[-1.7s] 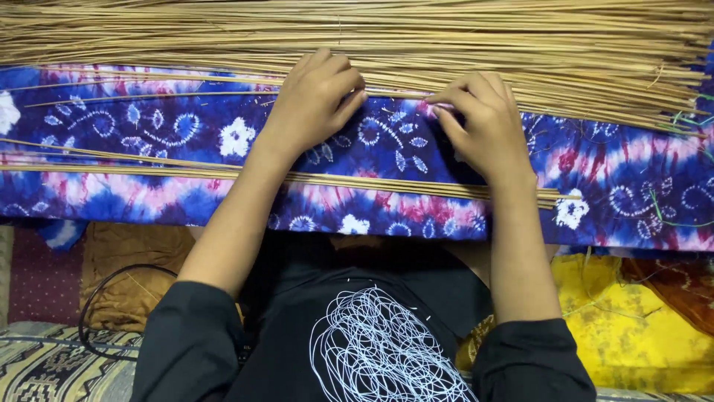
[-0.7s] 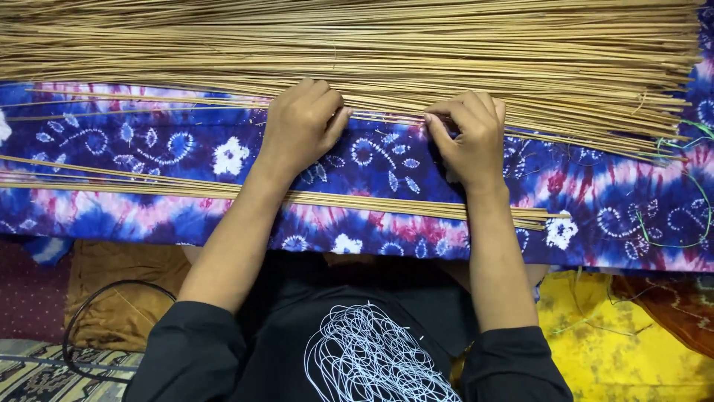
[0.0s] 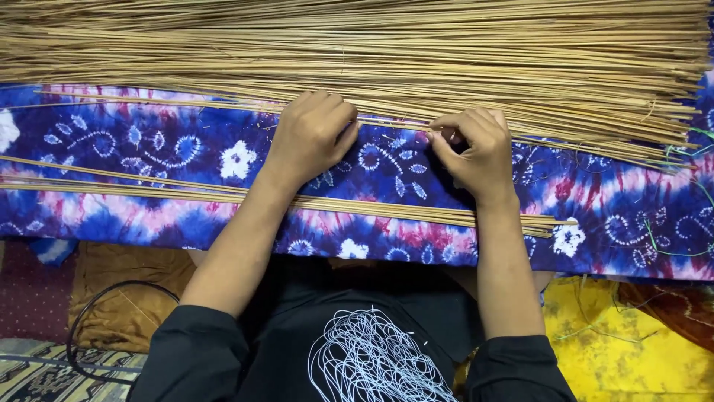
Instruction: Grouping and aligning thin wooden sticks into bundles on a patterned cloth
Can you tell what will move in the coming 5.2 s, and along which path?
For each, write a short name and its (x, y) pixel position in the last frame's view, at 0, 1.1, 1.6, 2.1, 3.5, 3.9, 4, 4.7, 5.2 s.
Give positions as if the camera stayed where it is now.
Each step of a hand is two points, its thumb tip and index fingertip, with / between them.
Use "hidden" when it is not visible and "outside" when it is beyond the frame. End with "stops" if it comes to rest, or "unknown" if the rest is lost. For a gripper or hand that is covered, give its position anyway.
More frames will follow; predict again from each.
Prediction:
single thin wooden stick: (364, 121) (337, 139) (339, 138) stops
left hand: (359, 121)/(348, 121) (372, 138)/(360, 143) (374, 130)/(359, 138) (368, 127)/(356, 134) (371, 132)/(361, 133) (374, 133)/(361, 139) (372, 132)/(360, 138) (370, 135)/(360, 141) (359, 133)/(350, 138)
right hand: (428, 130)/(431, 127) (419, 145)/(420, 144) (419, 145)/(417, 142) (425, 145)/(417, 138) (420, 138)/(421, 137) stops

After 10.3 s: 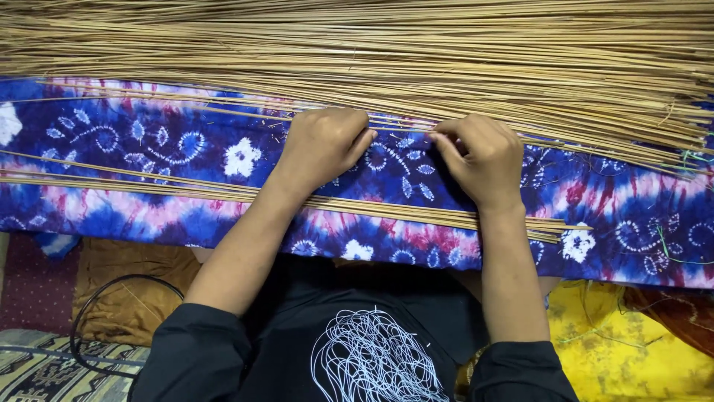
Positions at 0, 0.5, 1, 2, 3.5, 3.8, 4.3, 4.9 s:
single thin wooden stick: (339, 125) (338, 116) (341, 117) (349, 114) (312, 175) (354, 159) (358, 165) (292, 184)
left hand: (372, 131)/(356, 135) (359, 117)/(344, 123) (355, 119)/(344, 121) (377, 118)/(362, 124) (351, 170)/(339, 181) (312, 156)/(302, 168) (304, 159)/(301, 161) (347, 179)/(337, 192)
right hand: (436, 135)/(439, 132) (452, 121)/(457, 123) (445, 123)/(449, 126) (446, 124)/(448, 124) (394, 175)/(392, 176) (423, 166)/(420, 165) (412, 169)/(411, 170) (404, 184)/(408, 185)

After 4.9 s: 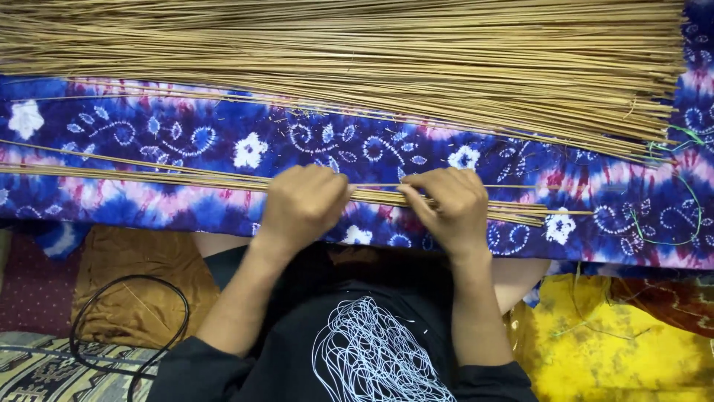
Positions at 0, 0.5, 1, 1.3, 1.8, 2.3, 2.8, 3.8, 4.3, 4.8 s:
small bundle of thin wooden sticks: (307, 190) (307, 190) (307, 190) (307, 190) (323, 182) (319, 183) (317, 176) (318, 175) (316, 181) (311, 182)
single thin wooden stick: (290, 184) (308, 165) (316, 168) (317, 169) hidden hidden hidden hidden hidden hidden
left hand: (346, 179)/(336, 192) (298, 163)/(294, 167) (317, 168)/(312, 164) (328, 189)/(321, 166) (328, 186)/(309, 180) (331, 187)/(309, 181) (305, 170)/(292, 181) (354, 179)/(343, 179) (335, 190)/(321, 187) (349, 189)/(337, 189)
right hand: (404, 183)/(408, 183) (437, 177)/(439, 175) (456, 182)/(458, 182) (466, 212)/(475, 185) (460, 221)/(469, 203) (464, 221)/(466, 208) (518, 195)/(519, 175) (616, 180)/(603, 163) (628, 181)/(602, 160) (577, 175)/(528, 160)

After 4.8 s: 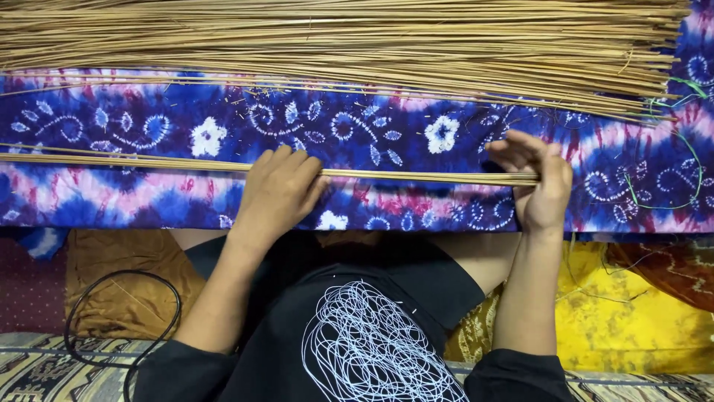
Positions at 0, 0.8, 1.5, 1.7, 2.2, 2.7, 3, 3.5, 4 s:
left hand: (328, 174)/(315, 175) (383, 174)/(370, 163) (390, 151)/(390, 156) (344, 127)/(356, 122) (443, 172)/(428, 171) (440, 164)/(437, 168) (377, 133)/(368, 150) (292, 179)/(291, 173) (315, 172)/(310, 170)
right hand: (563, 143)/(513, 131) (446, 176)/(450, 170) (442, 177)/(448, 172) (442, 178)/(448, 174) (444, 177)/(450, 174) (441, 179)/(453, 157) (444, 179)/(462, 147) (444, 178)/(448, 173) (415, 176)/(411, 170)

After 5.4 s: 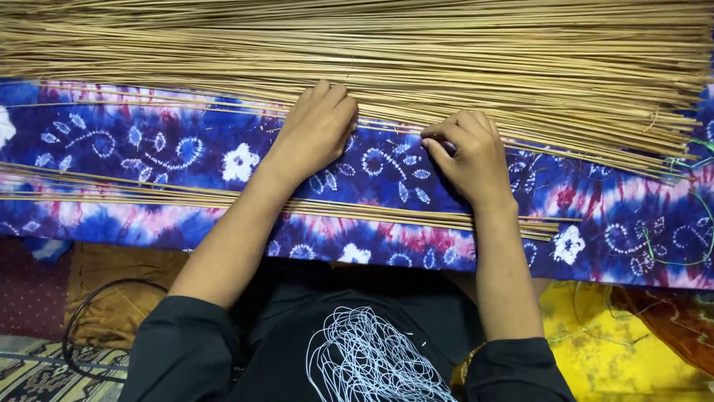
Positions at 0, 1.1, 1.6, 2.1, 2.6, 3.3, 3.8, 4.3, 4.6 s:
single thin wooden stick: (335, 121) (312, 145) (305, 159) (307, 166) (310, 172) (313, 168) (330, 169) (363, 183) (363, 173)
left hand: (353, 121)/(345, 117) (348, 143)/(332, 149) (326, 158)/(313, 170) (312, 165)/(296, 173) (339, 170)/(331, 174) (310, 168)/(311, 168) (319, 168)/(316, 170) (340, 180)/(327, 189) (316, 169)/(309, 171)
right hand: (425, 142)/(425, 134) (414, 150)/(417, 149) (414, 170)/(417, 170) (441, 180)/(437, 178) (430, 189)/(431, 187) (446, 181)/(444, 185) (434, 180)/(433, 185) (407, 185)/(406, 189) (429, 178)/(430, 181)

